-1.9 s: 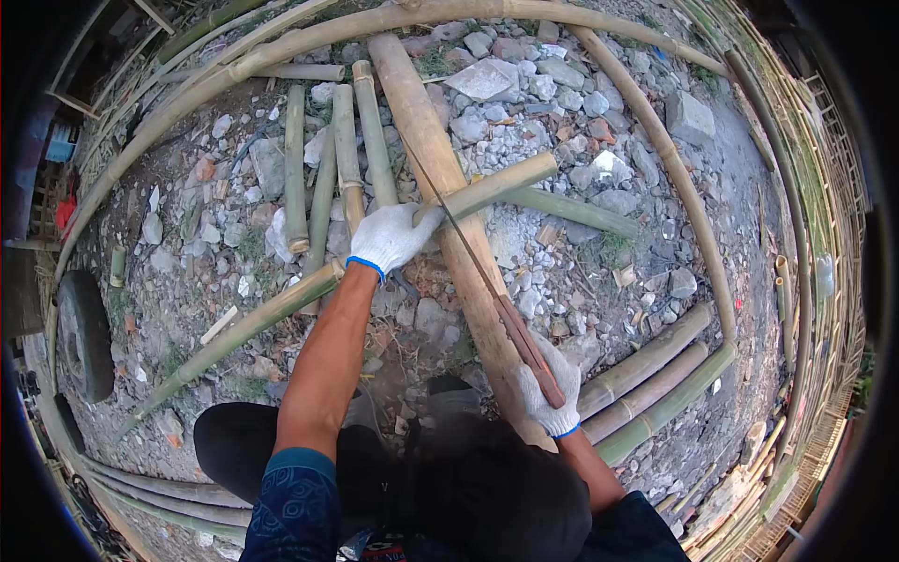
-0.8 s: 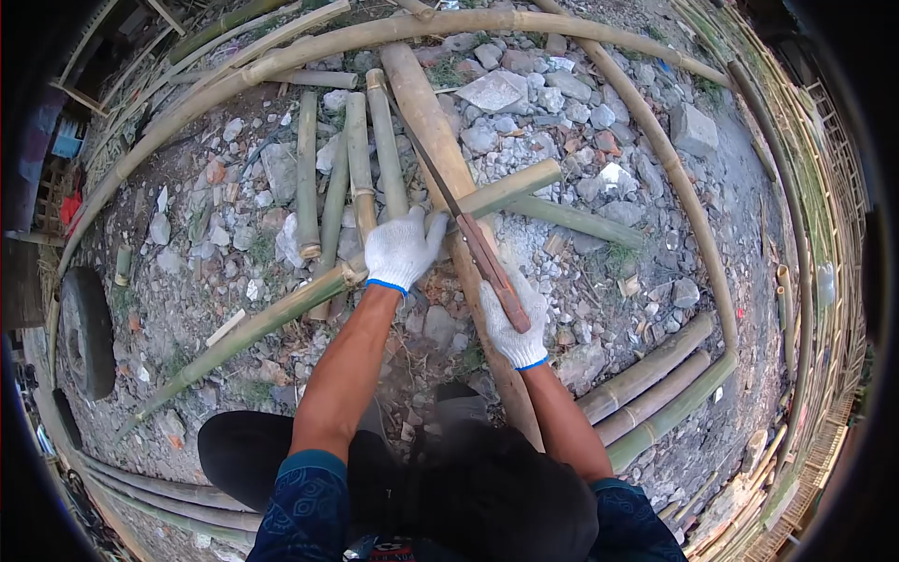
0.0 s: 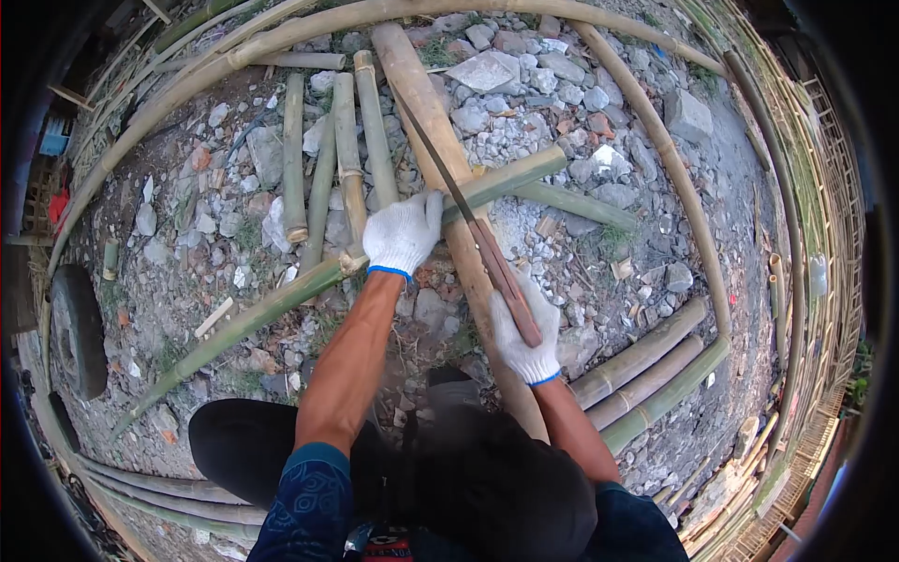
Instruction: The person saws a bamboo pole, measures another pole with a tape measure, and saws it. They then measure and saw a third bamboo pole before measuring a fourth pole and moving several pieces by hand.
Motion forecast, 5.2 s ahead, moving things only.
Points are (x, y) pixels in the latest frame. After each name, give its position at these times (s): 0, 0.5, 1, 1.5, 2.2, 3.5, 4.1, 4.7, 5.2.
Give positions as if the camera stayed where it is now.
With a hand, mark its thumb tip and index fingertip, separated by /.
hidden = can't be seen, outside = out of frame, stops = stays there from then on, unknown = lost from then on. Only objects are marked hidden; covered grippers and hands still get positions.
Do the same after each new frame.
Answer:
hand saw with wooden handle: (466, 211) (433, 177) (491, 275) (442, 183) (525, 319) (533, 289) (531, 303) (506, 226) (601, 310)
long green bamboo pole: (323, 277) (305, 271) (309, 269) (309, 273) (320, 288) (296, 251) (331, 298) (336, 307) (308, 329)
left hand: (431, 200)/(423, 211) (413, 181)/(401, 205) (426, 184)/(401, 212) (433, 190)/(405, 213) (433, 211)/(420, 224) (402, 154)/(390, 175) (438, 226)/(424, 237) (446, 234)/(431, 245) (460, 230)/(445, 260)
right hand: (494, 308)/(505, 276) (468, 265)/(481, 236) (526, 366)/(534, 334) (478, 277)/(492, 244) (549, 411)/(565, 374) (550, 380)/(569, 338) (555, 384)/(555, 383) (515, 307)/(524, 285) (572, 362)/(604, 340)

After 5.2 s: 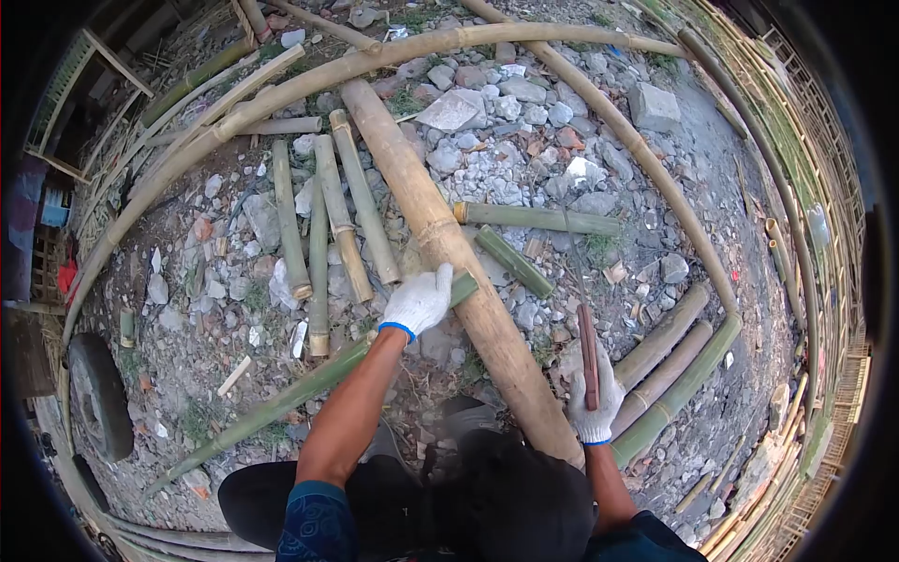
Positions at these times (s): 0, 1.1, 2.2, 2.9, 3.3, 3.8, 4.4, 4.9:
hand saw with wooden handle: (584, 316) (560, 317) (560, 317) (560, 317) (560, 317) (560, 317) (562, 286) (559, 291)
long green bamboo pole: (323, 377) (309, 373) (333, 344) stops
short green bamboo offcut: (514, 263) (654, 236) (695, 264) stops
orange and black tape measure: hidden (338, 416) (347, 415) (401, 399) (380, 389) (290, 393) (291, 387) (288, 384)
left hand: (446, 267)/(439, 296) (258, 433)/(243, 415) (347, 434)/(338, 403) (408, 430)/(400, 370) (392, 415)/(385, 384) (301, 410)/(296, 373) (291, 402)/(296, 383) (283, 395)/(286, 372)
right hand: (572, 371)/(599, 344) (658, 250)/(643, 241) (405, 403)/(400, 381) (418, 399)/(414, 380) (444, 354)/(443, 350) (537, 193)/(539, 195) (541, 347)/(555, 331) (541, 335)/(555, 327)

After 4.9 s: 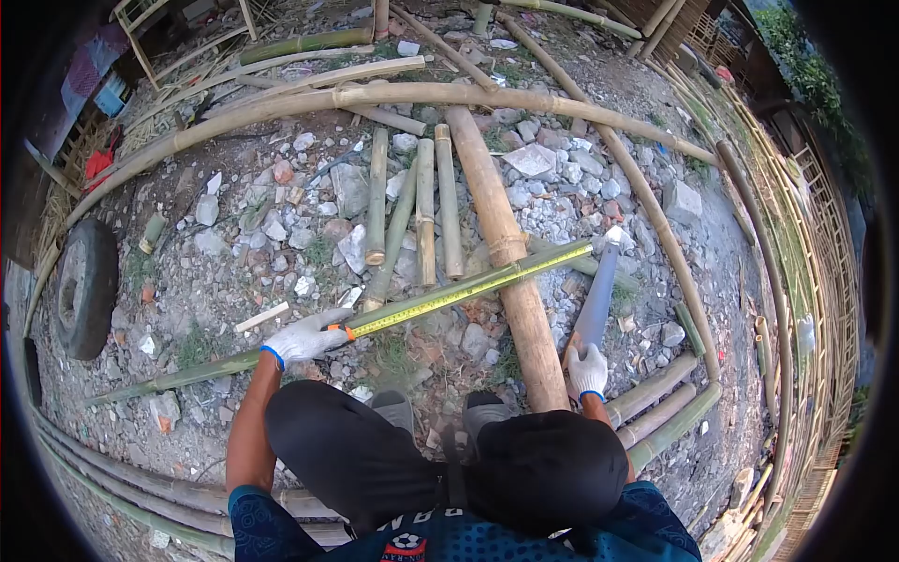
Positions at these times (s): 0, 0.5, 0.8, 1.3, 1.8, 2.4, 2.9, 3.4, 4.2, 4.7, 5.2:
hand saw with wooden handle: (594, 312) (602, 305) (602, 305) (595, 319) (638, 330) (583, 274) (653, 321) (647, 310) (647, 310) (647, 310) (624, 338)
long green bamboo pole: (372, 318) (368, 317) (395, 311) (381, 315) stops
orange and black tape measure: (336, 333) (341, 331) (364, 323) (358, 328) (354, 329) stops
green bamboo segment: (576, 261) (576, 261) (576, 261) (576, 261) (576, 261) (576, 261) (576, 261) (572, 258) (551, 157) (440, 208) (440, 208)
left hand: (348, 331)/(348, 316) (354, 334)/(350, 319) (381, 329)/(377, 313) (372, 331)/(372, 314) (375, 337)/(369, 317) (370, 343)/(368, 323) (368, 341)/(368, 317) (369, 343)/(370, 326) stops
right hand: (567, 351)/(579, 348) (484, 283)/(480, 279) (513, 289)/(513, 261) (561, 382)/(567, 373) (639, 371)/(632, 381) (574, 348)/(570, 360) (594, 347)/(606, 347) (600, 286)/(613, 265) (556, 193)/(553, 194) (538, 279)/(553, 256) (584, 367)/(602, 352)

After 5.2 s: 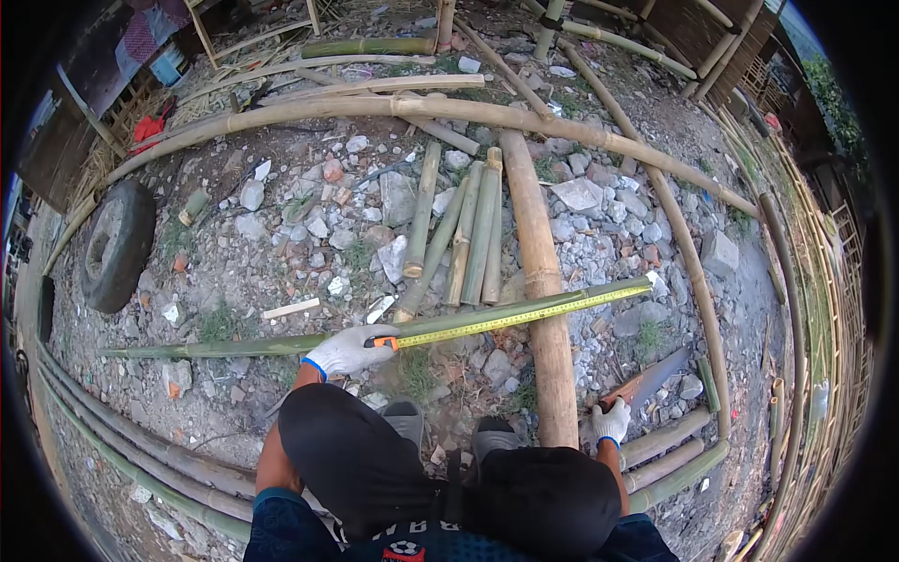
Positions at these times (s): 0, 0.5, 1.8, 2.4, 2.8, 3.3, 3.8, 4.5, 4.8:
hand saw with wooden handle: (643, 385) (677, 399) (529, 335) (519, 335) stops
right hand: (599, 408)/(620, 396) (680, 406)/(674, 408) (542, 393)/(554, 396) (533, 393)/(541, 396) (536, 390)/(545, 393) (534, 391)/(545, 394) (532, 393)/(545, 395) (532, 393)/(544, 397) (531, 397)/(542, 387)

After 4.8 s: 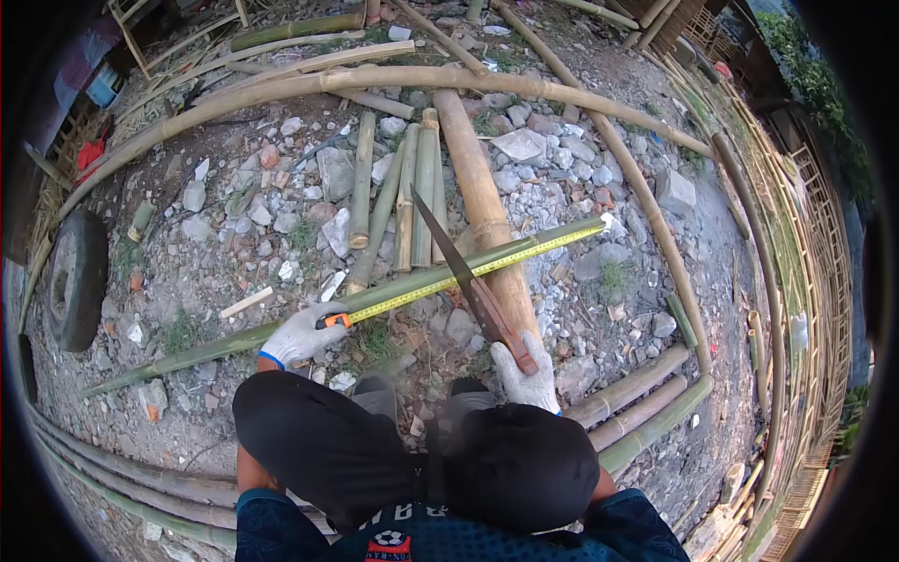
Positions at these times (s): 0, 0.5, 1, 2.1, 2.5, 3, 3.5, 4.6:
long green bamboo pole: (365, 296) (365, 296) (365, 296) (365, 296) (365, 296) (373, 296) (382, 279) (387, 272)
orange and black tape measure: (334, 322) (333, 323) (334, 322) (338, 327) (364, 365) (352, 383) stops
left hand: (344, 334)/(344, 313) (344, 333)/(343, 313) (345, 334)/(344, 313) (350, 339)/(350, 318) (371, 382)/(375, 352) (414, 272)/(402, 268) (449, 252)/(422, 256) (445, 248)/(421, 247)

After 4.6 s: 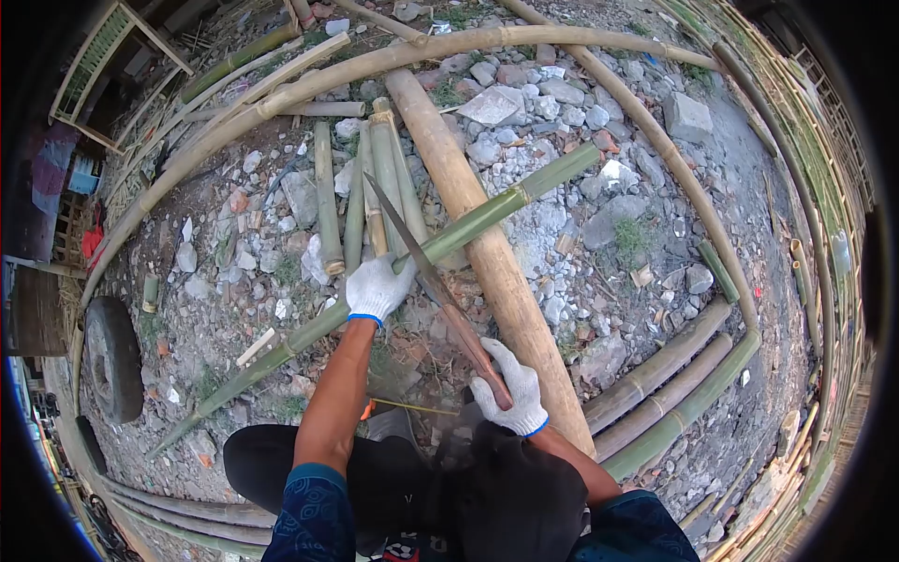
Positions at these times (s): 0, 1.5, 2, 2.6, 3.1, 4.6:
hand saw with wooden handle: (437, 288) (469, 317) (493, 257) (520, 299) (482, 222) (523, 294)
long green bamboo pole: (362, 298) (356, 293) (395, 278) (397, 284) (394, 282) (379, 288)
left hand: (414, 260)/(393, 262) (414, 248)/(392, 255) (464, 231)/(435, 246) (464, 238)/(435, 248) (472, 236)/(442, 236) (450, 253)/(433, 240)
right hand: (472, 381)/(487, 339) (504, 393)/(515, 358) (531, 329)/(538, 298) (559, 377)/(567, 344) (516, 278)/(523, 252) (566, 372)/(574, 338)

